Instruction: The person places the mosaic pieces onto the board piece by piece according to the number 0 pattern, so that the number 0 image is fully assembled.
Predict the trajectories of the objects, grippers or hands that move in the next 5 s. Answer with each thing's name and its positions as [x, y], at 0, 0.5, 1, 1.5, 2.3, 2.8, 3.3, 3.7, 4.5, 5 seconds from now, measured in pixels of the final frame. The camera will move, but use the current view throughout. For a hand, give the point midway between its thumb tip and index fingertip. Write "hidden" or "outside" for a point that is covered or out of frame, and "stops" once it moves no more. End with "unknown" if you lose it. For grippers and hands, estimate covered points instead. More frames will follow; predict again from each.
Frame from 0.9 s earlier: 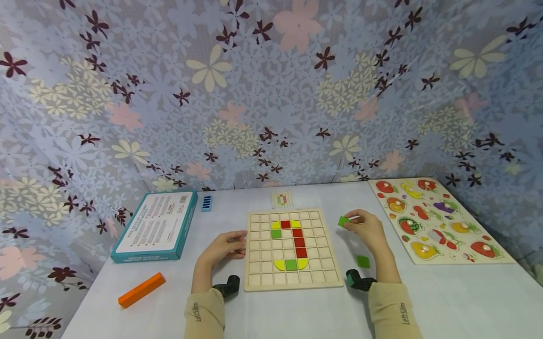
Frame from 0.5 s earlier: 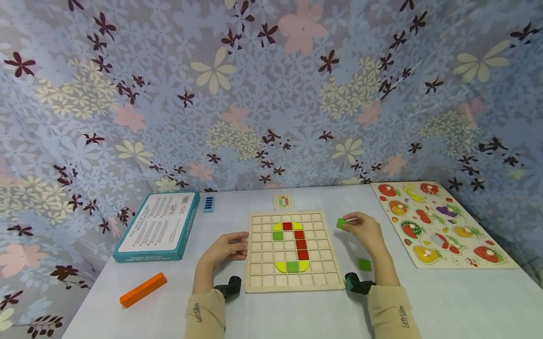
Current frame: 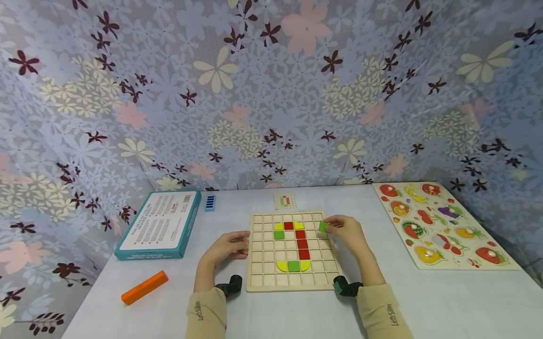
green square mosaic tile: [323, 227] [319, 226] [306, 226] [288, 234] [280, 244] stops
right hand: [332, 223] [326, 223] [313, 223] [297, 230] [288, 240] [291, 238] [317, 233] [335, 236] [360, 254] [369, 264]

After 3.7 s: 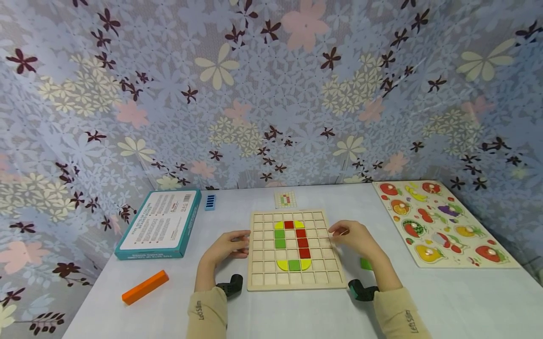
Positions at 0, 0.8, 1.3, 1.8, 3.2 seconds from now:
green square mosaic tile: [366, 264] [366, 264] [364, 261] [351, 247] hidden
right hand: [336, 234] [360, 252] [369, 262] [356, 247] unknown

